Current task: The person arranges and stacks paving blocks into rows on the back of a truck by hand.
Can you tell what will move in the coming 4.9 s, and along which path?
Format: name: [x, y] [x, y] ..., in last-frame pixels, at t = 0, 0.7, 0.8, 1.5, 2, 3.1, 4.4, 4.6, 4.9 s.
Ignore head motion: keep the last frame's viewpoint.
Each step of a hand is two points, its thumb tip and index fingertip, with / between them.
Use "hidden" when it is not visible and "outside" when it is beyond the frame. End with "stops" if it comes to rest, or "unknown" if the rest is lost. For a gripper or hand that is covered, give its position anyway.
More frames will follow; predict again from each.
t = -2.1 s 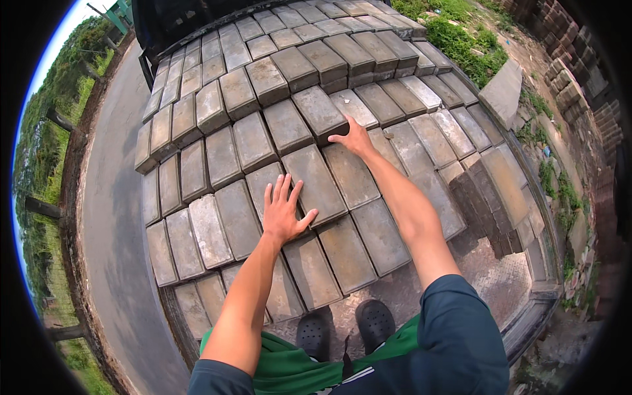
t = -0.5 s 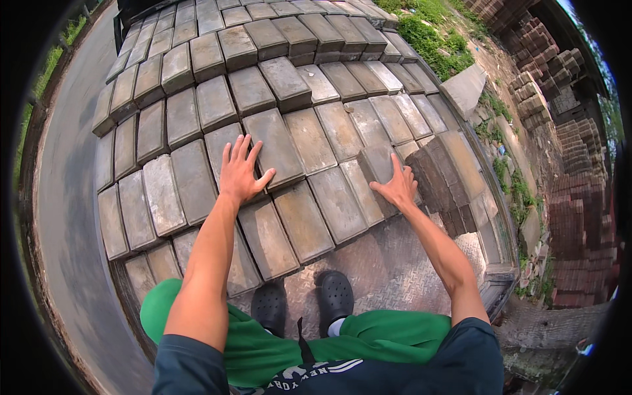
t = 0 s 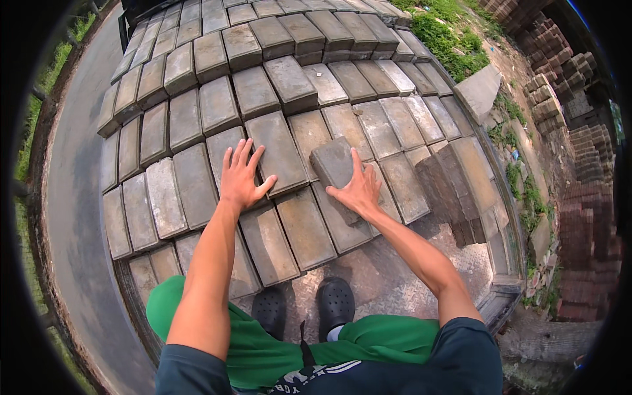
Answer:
gray paving block: [338, 174] [323, 148] [324, 146] [311, 137] stops
yellowish paving block: [474, 173] [474, 173] [474, 173] [474, 173] [474, 173] [465, 172] [461, 170] [454, 171] [416, 155]
left hand: [272, 177]/[260, 146] [274, 178]/[261, 147] [273, 179]/[261, 148] [271, 182]/[260, 150] [305, 160]/[289, 142] [328, 155]/[310, 125] [315, 158]/[294, 124] [326, 162]/[301, 131] [324, 156]/[301, 132]
right hand: [331, 190]/[355, 150] [353, 159]/[353, 156] [360, 148]/[351, 150] [337, 136]/[336, 142] [356, 198]/[363, 183] [455, 182]/[480, 152] [459, 180]/[474, 149] [453, 182]/[470, 146] [416, 168]/[427, 128]

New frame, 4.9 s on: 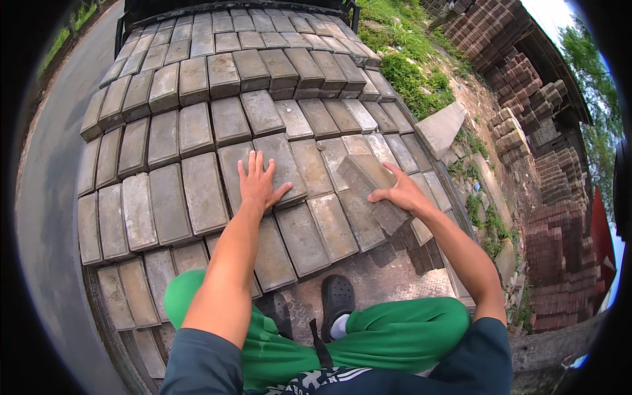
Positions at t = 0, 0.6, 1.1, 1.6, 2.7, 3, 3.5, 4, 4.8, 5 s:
yellowish paving block: [373, 188] [299, 124] [295, 121] [290, 110] [297, 111] stops
brownish paving block: hidden hidden [409, 212] [409, 212] [391, 215] [341, 198] [320, 174] [313, 162] [318, 164] [318, 164]
left hand: [289, 187]/[269, 164] [288, 190]/[271, 165] [282, 192]/[267, 166] [281, 191]/[267, 164] [283, 182]/[268, 160] [283, 183]/[269, 161] [282, 185]/[269, 162] [282, 185]/[270, 157] [225, 181]/[216, 199] [198, 204]/[194, 223]
right hand: [372, 200]/[385, 165] [299, 123]/[315, 113] [309, 117]/[311, 119] [300, 110]/[302, 112] [385, 234]/[404, 196] [339, 213]/[359, 178] [336, 181]/[341, 168] [328, 169]/[330, 162] [369, 293]/[378, 295] [382, 300]/[389, 304]

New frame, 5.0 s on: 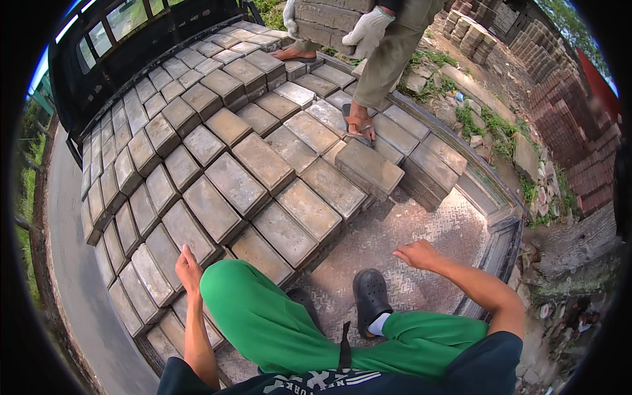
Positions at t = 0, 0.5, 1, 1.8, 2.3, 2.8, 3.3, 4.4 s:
gray-brown paving block: [369, 168] [356, 165] [363, 181] [409, 255] [352, 232] [282, 236] [243, 346] [174, 356]
left hand: [187, 246]/[193, 262] [254, 199]/[246, 206] [356, 204]/[350, 197] [413, 251]/[400, 260] [357, 229]/[330, 239] [277, 238]/[250, 243] [228, 349]/[240, 337] [204, 364]/[190, 368]
right hand: [392, 256]/[403, 256] [363, 184]/[379, 153] [364, 210]/[372, 170] [413, 279]/[425, 246] [370, 250]/[365, 205] [299, 218]/[289, 226] [249, 333]/[263, 318] [219, 364]/[189, 333]

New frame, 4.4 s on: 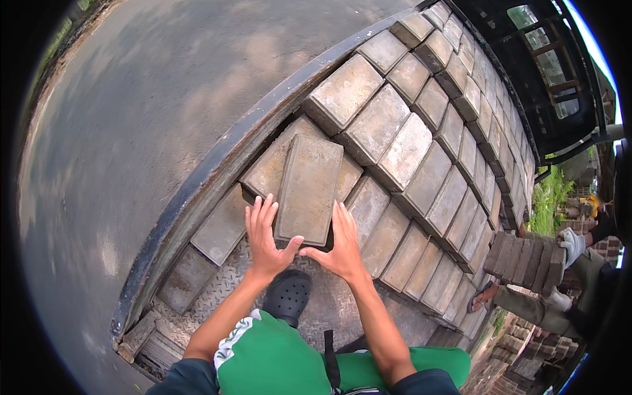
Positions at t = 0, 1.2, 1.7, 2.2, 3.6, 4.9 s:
gray-brown paving block: [309, 190] [288, 150] [294, 148] stops
rough gray paving block: hidden hidden [495, 235] [495, 235] [504, 232] [469, 236]
left hand: [302, 236]/[274, 204] [261, 200]/[241, 186] [259, 195]/[240, 178] [267, 200]/[236, 177] [442, 234]/[442, 212] [472, 193]/[456, 174]
right hand: [300, 250]/[336, 202] [259, 204]/[309, 175] [262, 200]/[306, 171] [347, 271]/[359, 259] [477, 234]/[478, 230] [454, 246]/[457, 238]

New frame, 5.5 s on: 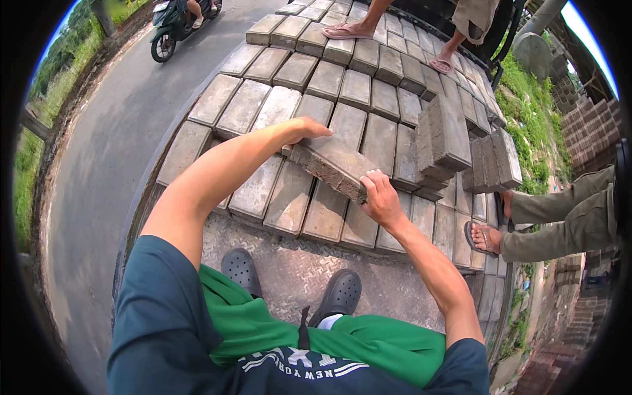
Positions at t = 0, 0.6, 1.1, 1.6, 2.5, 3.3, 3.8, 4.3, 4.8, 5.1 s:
rough gray paving block: [334, 166] [327, 204] [316, 222] [308, 227] [308, 235] [219, 180] [219, 173] [221, 168] [218, 163] [218, 163]
left hand: [337, 132]/[309, 134] [325, 181]/[302, 177] [304, 243]/[309, 261] [292, 248]/[298, 260] [304, 261]/[304, 265] [207, 205]/[207, 209] [181, 199]/[199, 197] [178, 194]/[194, 192] [185, 185]/[175, 204] [293, 147]/[281, 137]
right hand: [366, 197]/[365, 177] [342, 244]/[340, 212] [310, 275]/[309, 269] [318, 283]/[305, 253] [318, 218]/[329, 198] [234, 179]/[259, 155] [229, 216]/[248, 160] [228, 205]/[243, 159] [357, 119]/[366, 110] [444, 121]/[470, 125]

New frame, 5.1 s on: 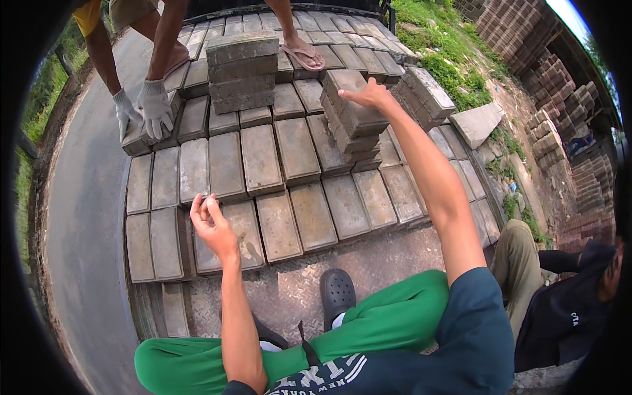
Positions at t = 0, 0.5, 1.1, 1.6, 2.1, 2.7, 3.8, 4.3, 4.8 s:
gray-beige paving block: [354, 102] [346, 97] [347, 106] [273, 156] [250, 242] [205, 241] [201, 240] [199, 237] [194, 238]
left hand: [210, 201]/[198, 197] [353, 82]/[315, 70] [352, 87]/[312, 72] [267, 123]/[254, 134] [254, 246]/[228, 231] [231, 294]/[187, 259] [211, 289]/[194, 270] [205, 283]/[175, 255] [171, 233]/[167, 246]
right hand: [338, 94]/[368, 81] [324, 122]/[366, 100] [329, 126]/[362, 99] [291, 184]/[291, 131] [275, 271]/[269, 226] [211, 265]/[230, 227] [232, 283]/[229, 243] [228, 282]/[228, 240] [335, 119]/[362, 102]

